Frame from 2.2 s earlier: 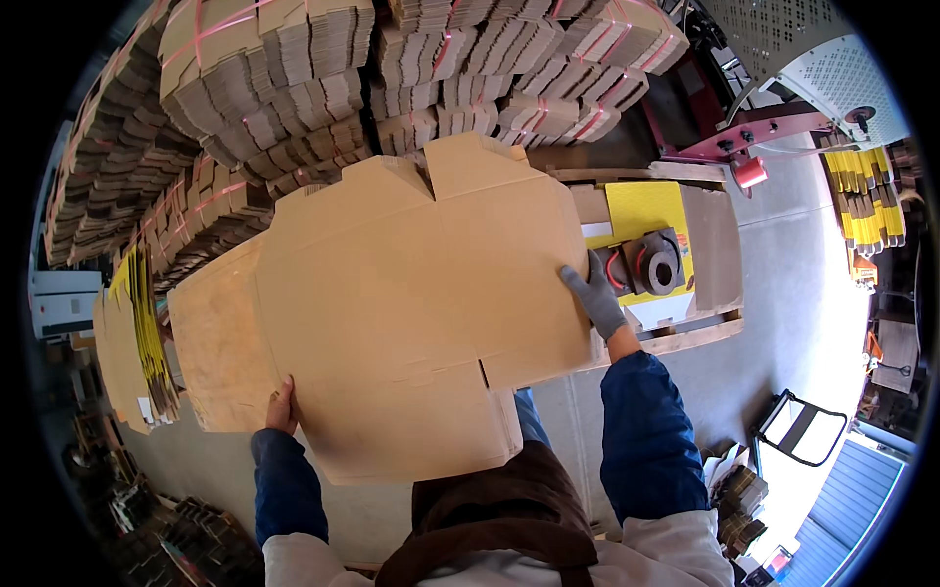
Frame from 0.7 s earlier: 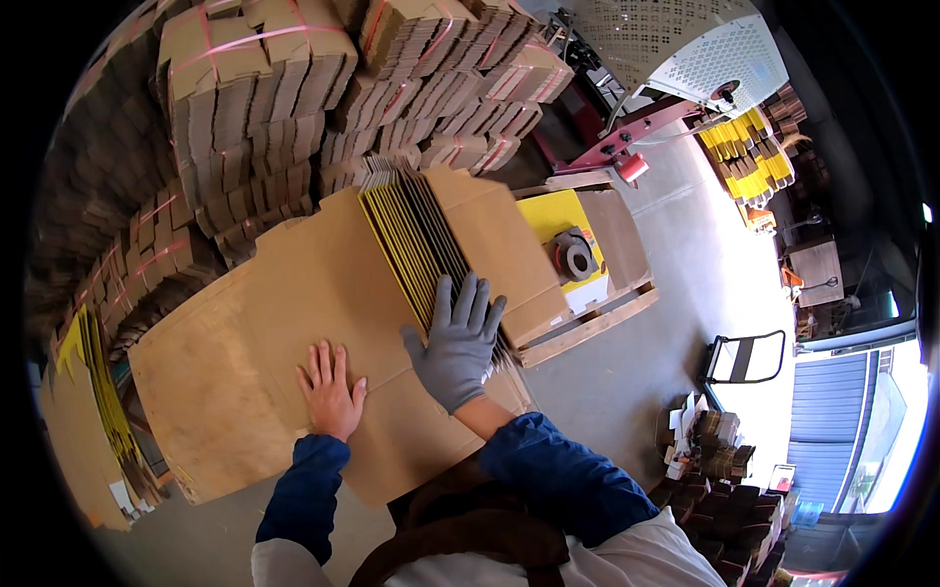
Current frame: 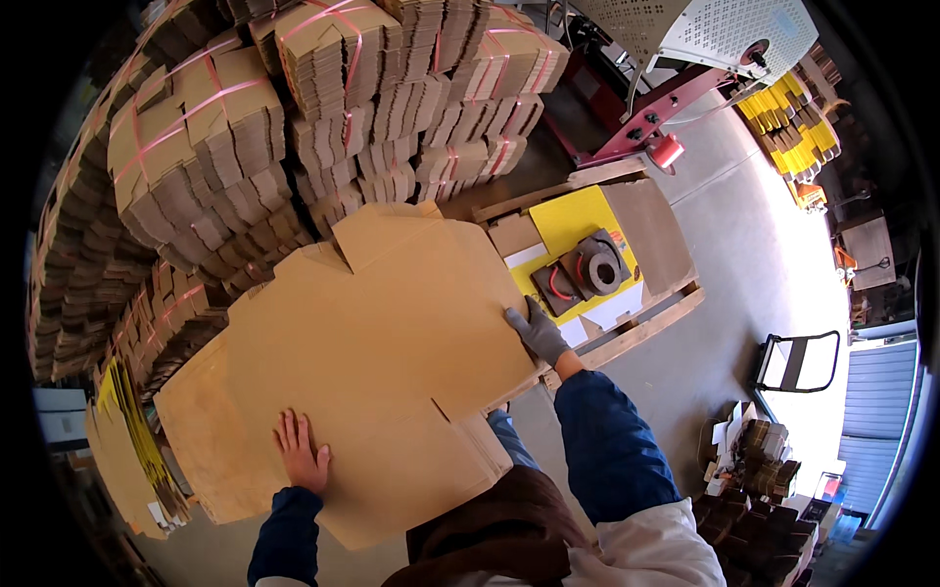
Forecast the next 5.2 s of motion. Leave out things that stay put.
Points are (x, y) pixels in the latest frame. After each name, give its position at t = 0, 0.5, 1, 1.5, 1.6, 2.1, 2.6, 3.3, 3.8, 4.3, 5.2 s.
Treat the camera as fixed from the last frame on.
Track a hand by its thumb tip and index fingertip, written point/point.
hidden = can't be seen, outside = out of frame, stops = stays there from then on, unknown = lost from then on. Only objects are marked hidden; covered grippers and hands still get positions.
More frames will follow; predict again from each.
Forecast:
stack of flat brown cardboard box blanks: (379, 360) (358, 371) (354, 388) (348, 396) (354, 394) (379, 364) (400, 337) (421, 324) (428, 317) (430, 316) (440, 325)
left hand: (325, 448)/(302, 415) (298, 447)/(259, 437) (296, 451)/(278, 435) (295, 444)/(279, 427) (293, 443)/(276, 425) (281, 444)/(253, 421) (510, 391)/(517, 347) (521, 353)/(523, 315) (515, 359)/(520, 318) (509, 354)/(515, 310) (494, 361)/(504, 314)
right hand: (505, 312)/(532, 296) (513, 306)/(528, 286) (467, 352)/(509, 305) (349, 416)/(374, 372) (361, 407)/(388, 361) (547, 341)/(556, 328) (530, 349)/(520, 356) (528, 347)/(517, 352) (525, 362)/(513, 354) (527, 356)/(514, 357) (515, 352)/(503, 362)

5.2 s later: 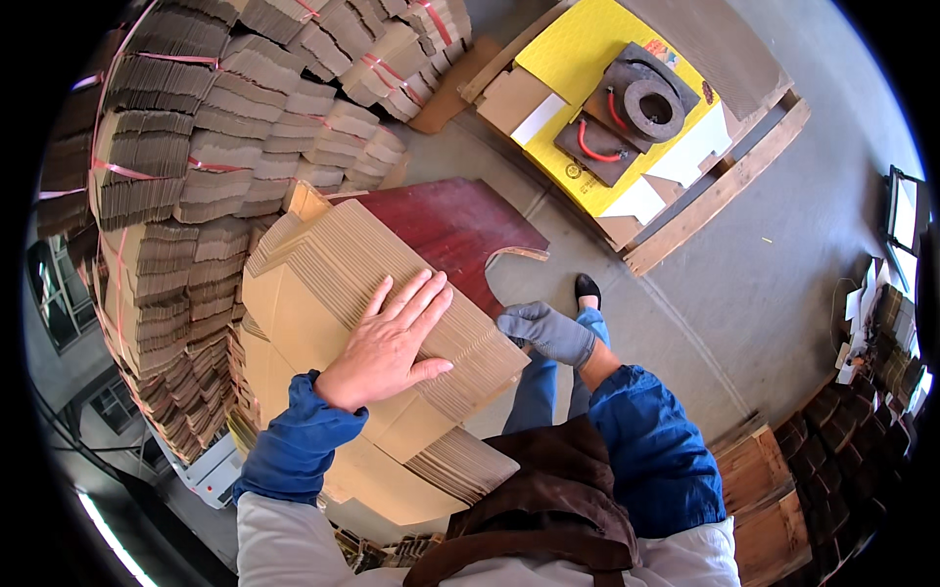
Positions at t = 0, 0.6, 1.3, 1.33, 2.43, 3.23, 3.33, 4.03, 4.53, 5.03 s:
stack of flat brown cardboard box blanks: (360, 349) (361, 346) (362, 345) (363, 344) (352, 353) (351, 358) (349, 358) (348, 362) stops
left hand: (449, 366)/(447, 290) (462, 359)/(470, 304) (462, 363)/(463, 314) (461, 363)/(463, 315) (450, 358)/(449, 288) (442, 363)/(436, 296) (445, 364)/(438, 296) (441, 378)/(432, 314) (453, 359)/(445, 290) (440, 367)/(431, 307)
right hand: (499, 323)/(492, 336) (499, 328)/(496, 329) (494, 327)/(488, 324) (492, 328)/(485, 323) (488, 326)/(489, 324) (487, 320)/(499, 324) (488, 320)/(499, 322) (480, 331)/(485, 321) stops

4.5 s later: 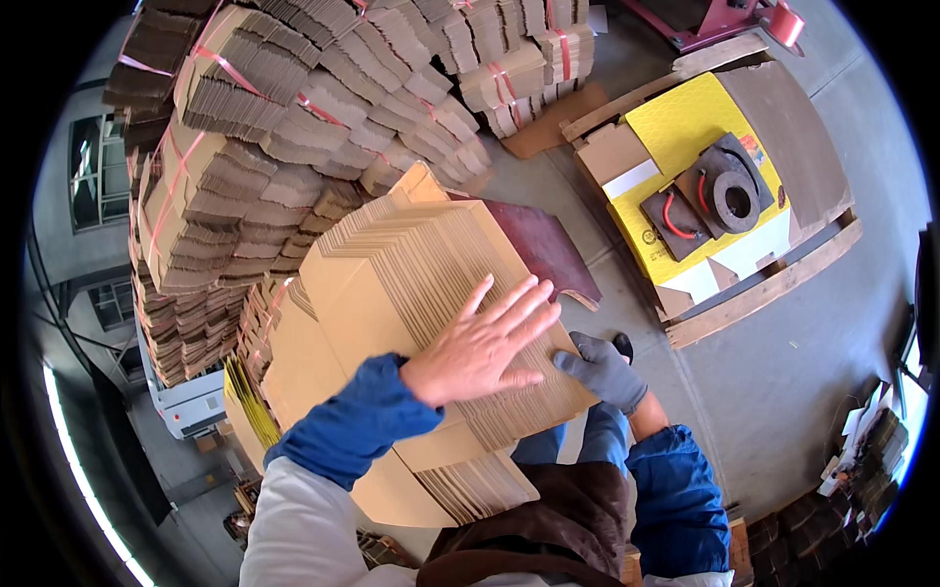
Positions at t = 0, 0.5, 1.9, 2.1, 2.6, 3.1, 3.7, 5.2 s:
stack of flat brown cardboard box blanks: (408, 355) (409, 357) (407, 358) (416, 354) (424, 350) (428, 346) (430, 340) (440, 339)
left hand: (525, 381)/(539, 314) (507, 385)/(517, 326) (486, 400)/(489, 347) (526, 370)/(540, 324) (524, 374)/(538, 327) (518, 374)/(533, 333) (524, 370)/(537, 325) (520, 362)/(526, 328)

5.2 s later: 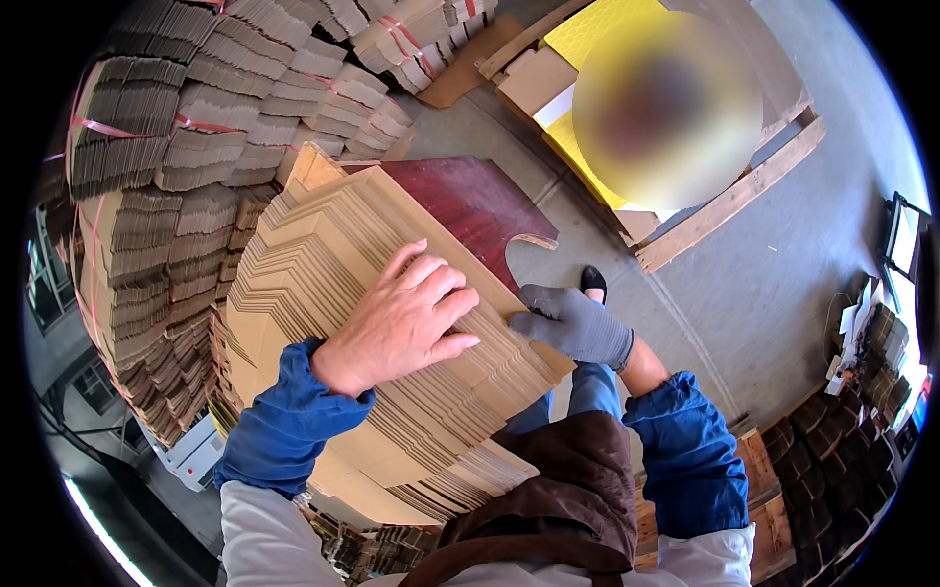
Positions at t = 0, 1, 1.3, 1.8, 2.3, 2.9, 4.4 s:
stack of flat brown cardboard box blanks: (374, 338) (370, 342) (367, 343) (369, 342) (369, 345) (359, 348) (349, 364)
left hand: (470, 342)/(468, 301) (485, 336)/(475, 304) (490, 331)/(480, 302) (478, 333)/(467, 308) (480, 333)/(469, 307) (455, 378)/(457, 317) (423, 418)/(414, 368)
right hand: (515, 327)/(524, 316) (506, 321)/(512, 301) (513, 319)/(517, 299) (510, 318)/(514, 292) (501, 322)/(517, 288) (502, 320)/(520, 290) (513, 306)/(532, 282)

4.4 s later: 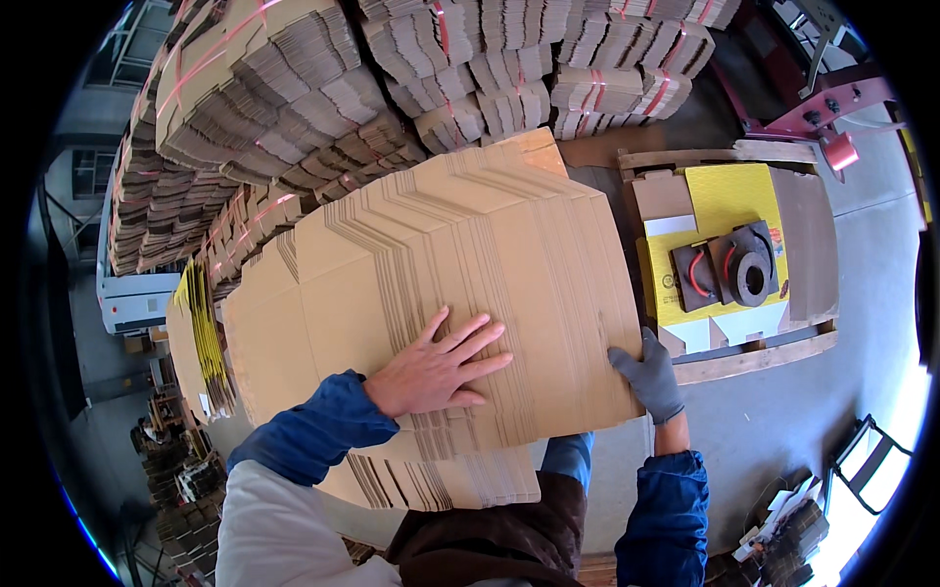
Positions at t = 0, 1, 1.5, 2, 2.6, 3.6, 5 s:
stack of flat brown cardboard box blanks: (433, 323) (471, 321) (477, 320) (489, 317) (515, 318) (478, 310) (476, 316)
left hand: (480, 407)/(505, 358) (563, 383)/(594, 347) (568, 377)/(595, 345) (566, 369)/(592, 344) (581, 356)/(590, 339) (594, 365)/(592, 345) (586, 368)/(582, 352)
right hand: (610, 351)/(622, 341) (604, 352)/(610, 335) (601, 355)/(612, 336) (597, 357)/(609, 338) (609, 376)/(616, 361) (596, 372)/(616, 358) (595, 366)/(615, 352)

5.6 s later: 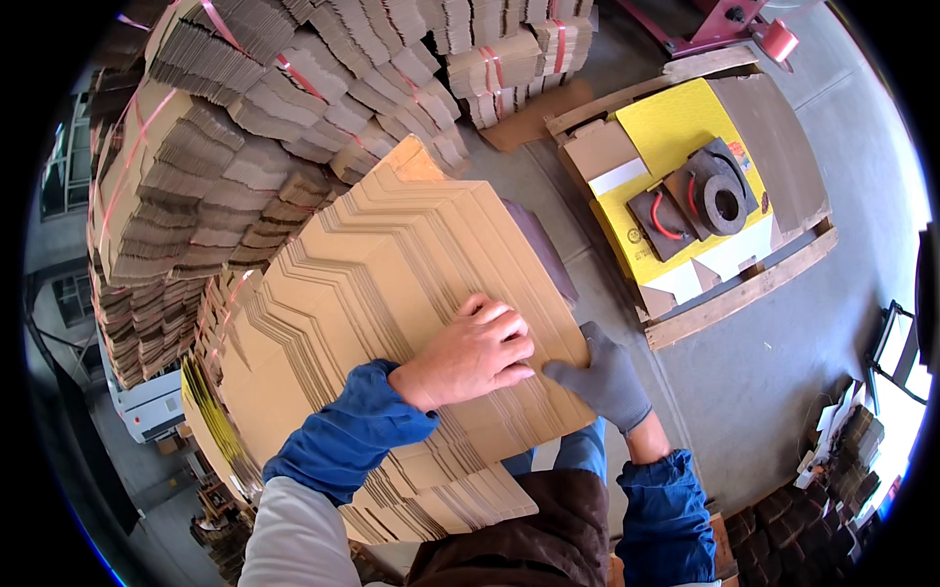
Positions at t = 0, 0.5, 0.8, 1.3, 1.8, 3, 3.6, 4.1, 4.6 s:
right hand: (545, 368)/(571, 340) (545, 366)/(570, 337) (557, 370)/(590, 318) (549, 375)/(581, 311) stops

